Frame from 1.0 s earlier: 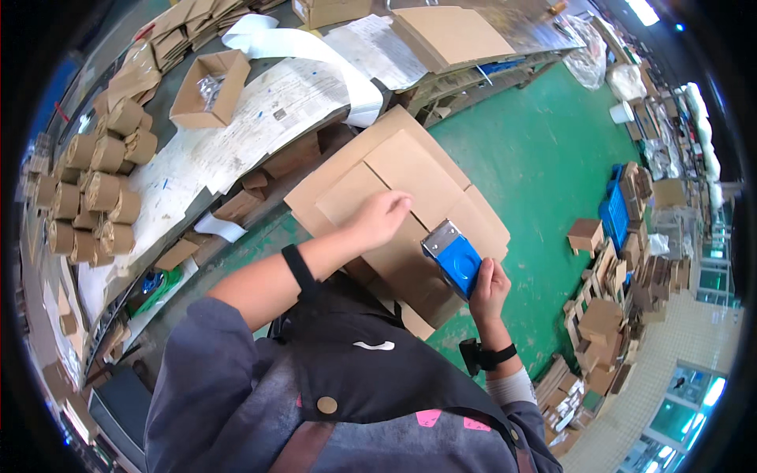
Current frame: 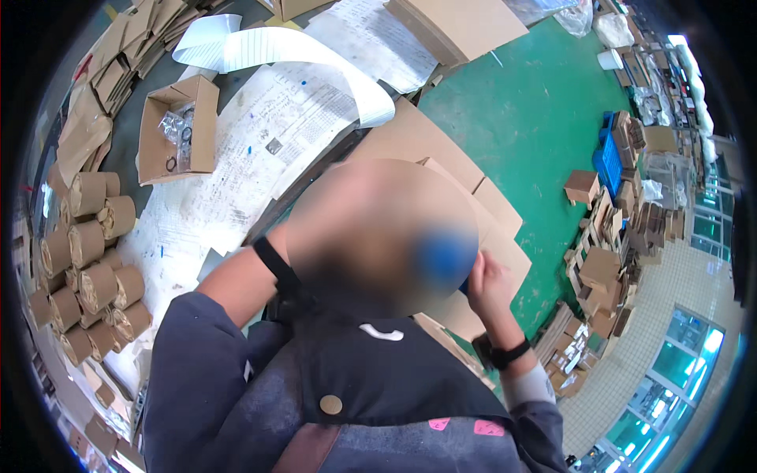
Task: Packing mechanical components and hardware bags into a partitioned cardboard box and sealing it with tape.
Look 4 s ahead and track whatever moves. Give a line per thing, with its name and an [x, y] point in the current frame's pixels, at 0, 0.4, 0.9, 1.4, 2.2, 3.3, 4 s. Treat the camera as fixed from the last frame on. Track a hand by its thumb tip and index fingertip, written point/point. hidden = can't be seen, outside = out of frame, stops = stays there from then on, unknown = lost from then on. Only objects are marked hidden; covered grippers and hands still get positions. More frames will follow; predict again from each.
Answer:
closed brown cardboard box: [440, 246] [425, 239] [434, 241] [446, 259] [449, 265] [422, 236] [377, 229]
blue tape dispenser: [444, 257] [424, 245] [437, 255] [512, 312] [503, 298] [201, 235] hidden
left hand: [392, 202]/[390, 206] [362, 198]/[356, 192] [446, 223]/[454, 212] [505, 272]/[517, 246] [456, 309]/[451, 281] [208, 259]/[186, 245] [343, 190]/[337, 199]
right hand: [476, 255]/[477, 271] [451, 238]/[458, 255] [453, 263]/[451, 277] [525, 319]/[518, 324] [495, 305]/[490, 312] [486, 273]/[466, 260] [463, 253]/[447, 248]

